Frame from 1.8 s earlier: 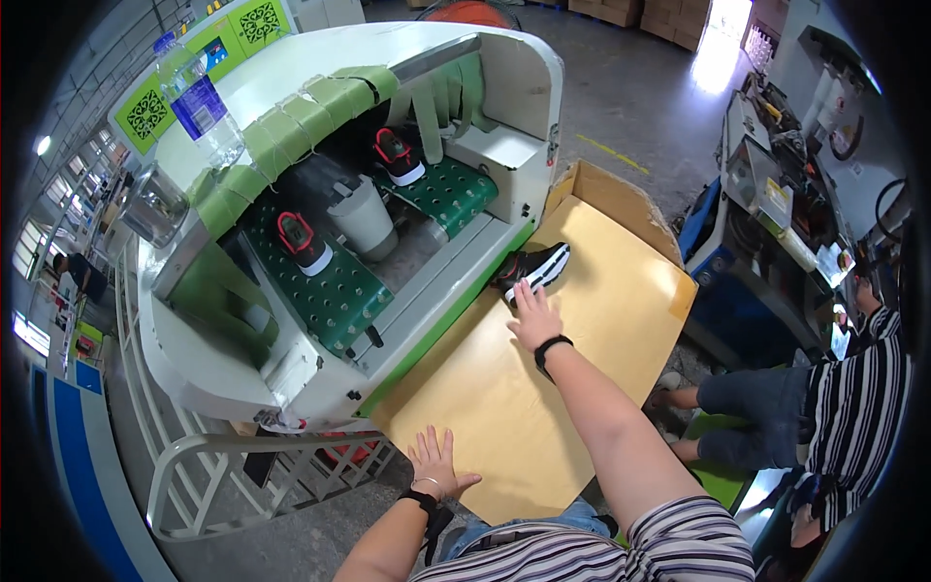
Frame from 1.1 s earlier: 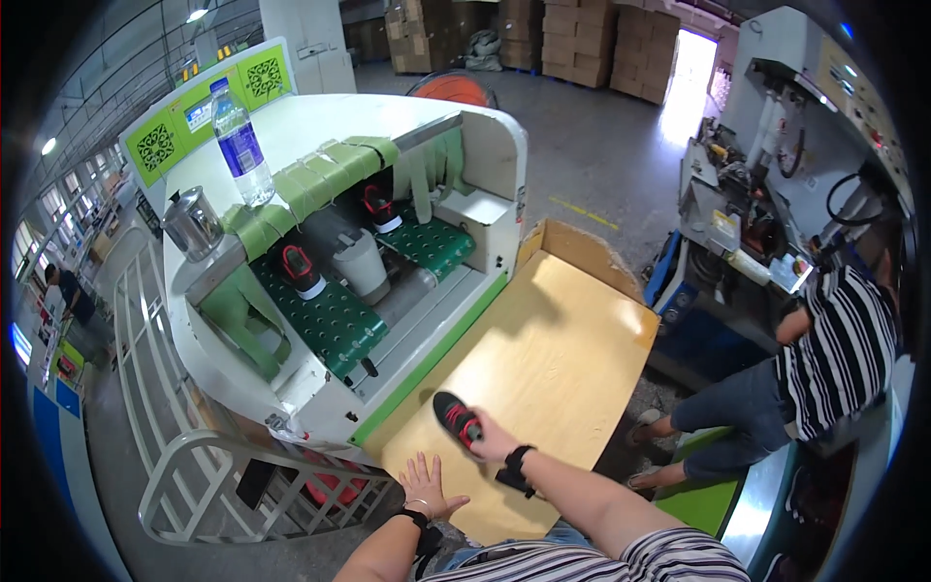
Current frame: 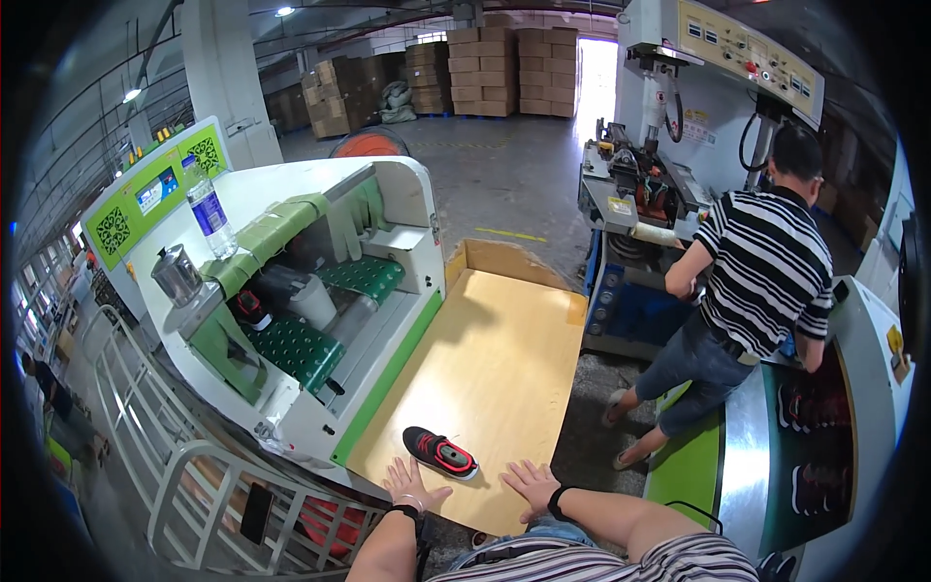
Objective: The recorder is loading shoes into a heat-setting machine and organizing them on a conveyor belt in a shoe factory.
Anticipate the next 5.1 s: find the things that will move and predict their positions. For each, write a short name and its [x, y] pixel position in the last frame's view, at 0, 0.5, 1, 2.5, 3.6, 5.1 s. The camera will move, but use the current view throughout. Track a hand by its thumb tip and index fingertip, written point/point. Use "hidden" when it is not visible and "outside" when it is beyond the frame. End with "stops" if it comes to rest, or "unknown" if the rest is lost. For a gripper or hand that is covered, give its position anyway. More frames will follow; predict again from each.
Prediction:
black sneaker with red laces: [439, 454] [439, 454] [437, 446] [273, 305] stops
black sneaker with red laces: hidden [470, 352] [425, 364] [321, 257] stops
black sneaker with red laces: hidden hidden hidden hidden [447, 347] [464, 462]
left hand: [452, 491]/[408, 458] [454, 498]/[412, 463] [478, 464]/[423, 459] [456, 507]/[415, 482] [455, 504]/[414, 476] [451, 505]/[407, 475]
right hand: [526, 521]/[504, 476] [530, 522]/[509, 482] [431, 395]/[427, 361] [493, 476]/[472, 441] [515, 501]/[508, 465] [480, 491]/[469, 458]

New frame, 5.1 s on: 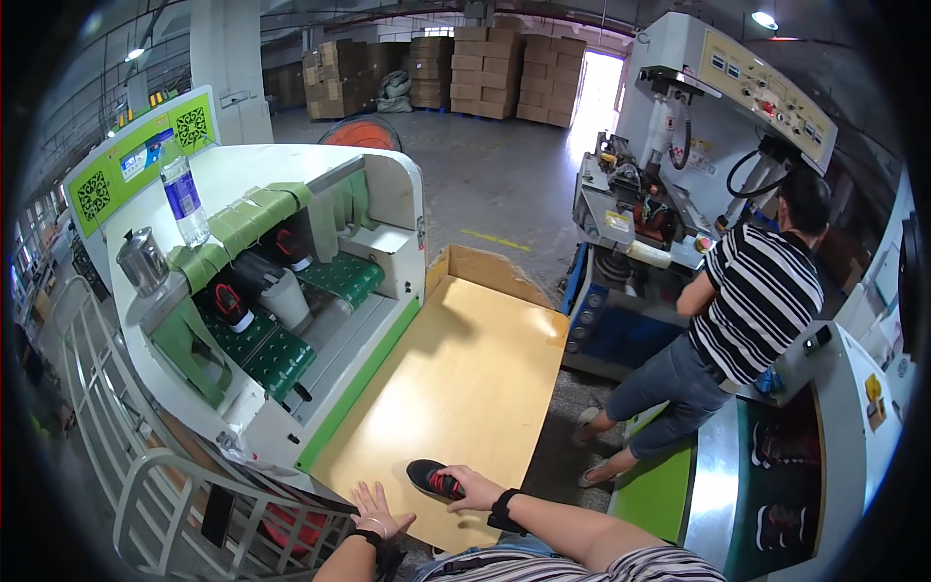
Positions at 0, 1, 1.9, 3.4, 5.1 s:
black sneaker with red laces: hidden hidden [404, 375] [434, 497] [427, 500]

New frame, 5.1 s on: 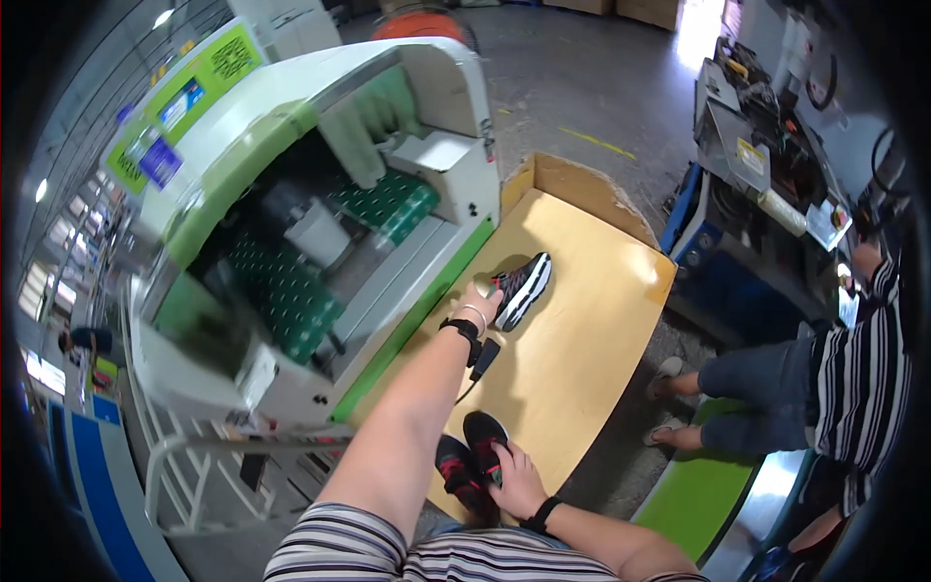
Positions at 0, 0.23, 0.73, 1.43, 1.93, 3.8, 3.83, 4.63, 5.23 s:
black sneaker with red laces: [487, 444] [498, 441] [492, 398] [345, 196] [345, 196] [345, 196] [345, 196] hidden hidden
black sneaker with red laces: [458, 473] [458, 473] [458, 473] [458, 473] [458, 473] [501, 431] [499, 434] [494, 460] [494, 460]
black sneaker with red laces: hidden hidden hidden hidden hidden [584, 393] [574, 399] [525, 408] [532, 428]
left hand: [506, 300]/[475, 286] [565, 318]/[536, 283] [414, 325]/[391, 302] [421, 435]/[388, 405] [442, 456]/[419, 429] [504, 455]/[474, 410] [507, 455]/[476, 408] [448, 448]/[425, 401] [438, 432]/[411, 410]
right hand: [490, 481]/[500, 443] [496, 484]/[505, 444] [504, 428]/[524, 389] [496, 397]/[500, 360] [537, 469]/[550, 427] [566, 431]/[596, 402] [562, 432]/[589, 405] [509, 444]/[539, 399] [524, 465]/[554, 424]

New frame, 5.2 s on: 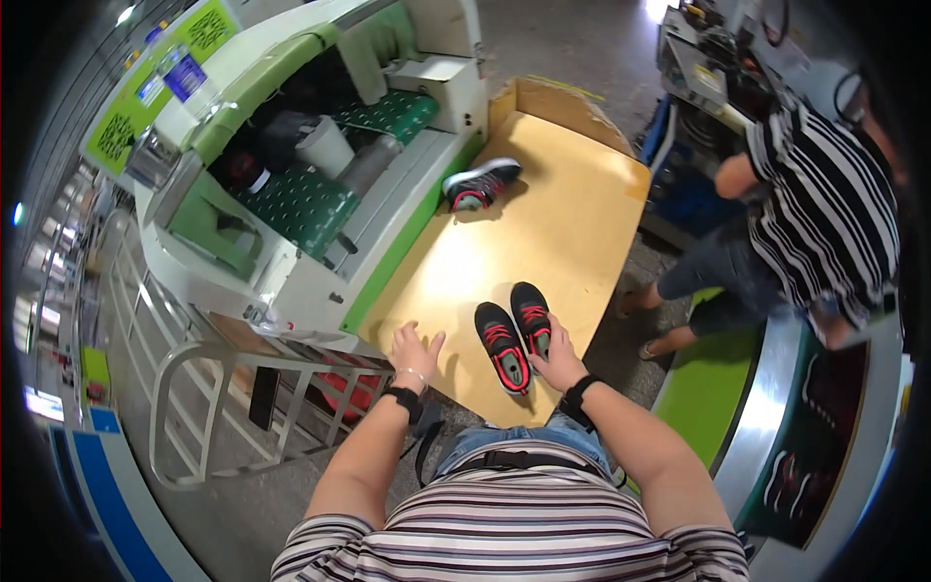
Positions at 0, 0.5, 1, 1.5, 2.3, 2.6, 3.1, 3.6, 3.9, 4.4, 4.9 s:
black sneaker with red laces: [480, 185] [496, 197] [433, 289] [445, 356] [474, 372] [483, 373] [469, 357] [466, 372] stops
black sneaker with red laces: hidden hidden hidden hidden hidden hidden [499, 221] [499, 221] [450, 218] [431, 264] [412, 359]
left hand: [443, 338]/[413, 322] [484, 225]/[468, 186] [432, 317]/[423, 313] [466, 367]/[435, 337] [506, 361]/[496, 325] [515, 361]/[504, 325] [523, 370]/[512, 336] [432, 252]/[413, 254] [447, 250]/[412, 232] [428, 296]/[405, 269] [427, 377]/[398, 357]
right hand: [531, 358]/[553, 314] [526, 373]/[550, 329] [532, 370]/[554, 325] [530, 352]/[548, 314] [517, 344]/[541, 305] [523, 346]/[547, 303] [528, 345]/[549, 316] [532, 360]/[556, 317] [524, 369]/[548, 327] [522, 367]/[545, 327] [533, 356]/[554, 313]

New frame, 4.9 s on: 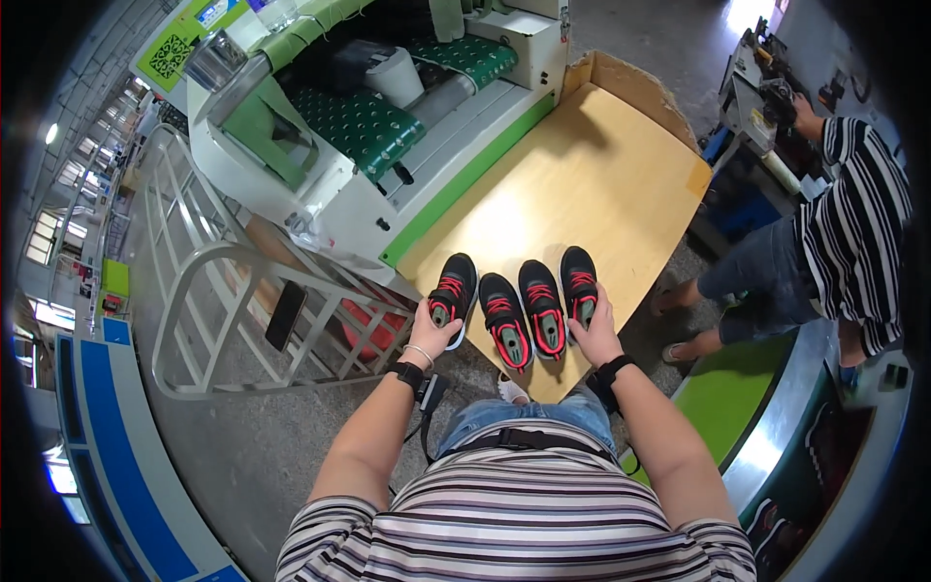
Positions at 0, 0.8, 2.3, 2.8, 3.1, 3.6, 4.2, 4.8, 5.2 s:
black sneaker with red laces: [543, 308] [543, 308] [543, 308] [543, 308] [543, 308] [543, 308] [543, 308] [609, 268] [614, 234]
black sneaker with red laces: [579, 287] [582, 289] [585, 196] [455, 39] [427, 34] stops
black sneaker with red laces: hidden [604, 124] [522, 133] [371, 131] [313, 84] stops
black sneaker with red laces: hidden hidden hidden hidden hidden hidden [534, 147] [523, 171] [523, 186]
left hand: [459, 323]/[433, 297] [461, 322]/[431, 296] [495, 175]/[518, 177] [362, 153]/[387, 150] [476, 264]/[464, 251] [490, 301]/[486, 296] [484, 302]/[484, 296] [495, 195]/[491, 155] [524, 223]/[502, 207]
right hand: [571, 323]/[601, 283] [572, 323]/[604, 284] [593, 254]/[607, 225] [481, 89]/[481, 43] [581, 343]/[589, 298] unknown

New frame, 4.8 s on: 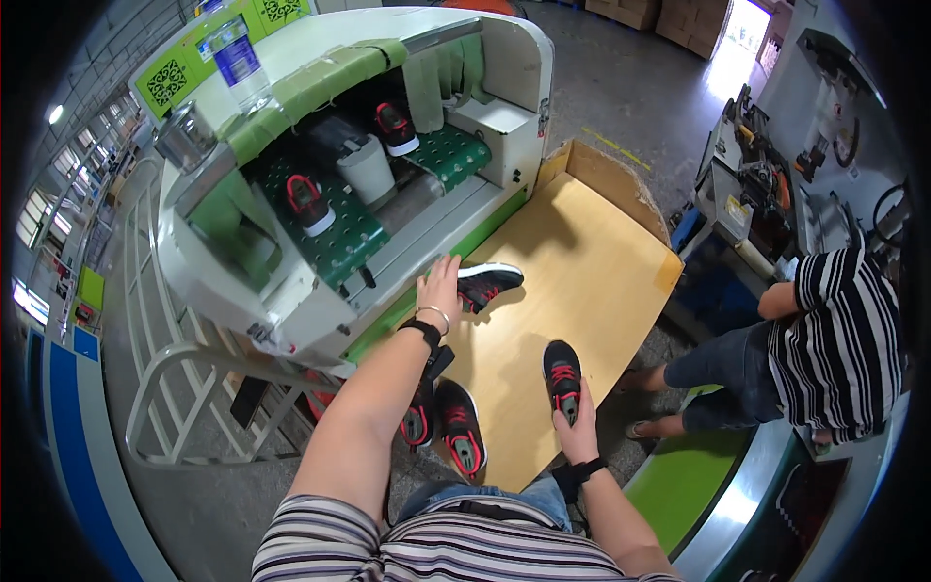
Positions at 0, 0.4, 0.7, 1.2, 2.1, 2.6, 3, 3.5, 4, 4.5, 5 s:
black sneaker with red laces: [563, 381] [570, 351] [477, 161] [399, 137] stops
black sneaker with red laces: [460, 428] [460, 428] [460, 428] [460, 428] [460, 428] [466, 426] [534, 407] [535, 413] [535, 413] [535, 413] [533, 403]
black sneaker with red laces: [484, 284] [484, 297] [407, 256] [299, 230] stops
black sneaker with red laces: hidden hidden hidden hidden [574, 235] [574, 235] [574, 235] [575, 231] [492, 304] [469, 459] [452, 414]
left hand: [457, 299]/[455, 258] [485, 327]/[464, 308] [394, 299]/[435, 294] [331, 276]/[376, 267] [467, 415]/[462, 405] [455, 407]/[454, 393] [467, 423]/[457, 403] [466, 429]/[454, 413] [434, 382]/[455, 384] [441, 409]/[490, 445] [396, 387]/[476, 409]
right hand: [556, 415]/[587, 382] [573, 379]/[599, 355] [500, 189]/[519, 161] [508, 376]/[515, 336] [533, 457]/[549, 413] [466, 440]/[479, 401] [536, 402]/[547, 386] [577, 267]/[596, 258] [520, 364]/[520, 342] [525, 420]/[510, 388] [530, 435]/[554, 394]

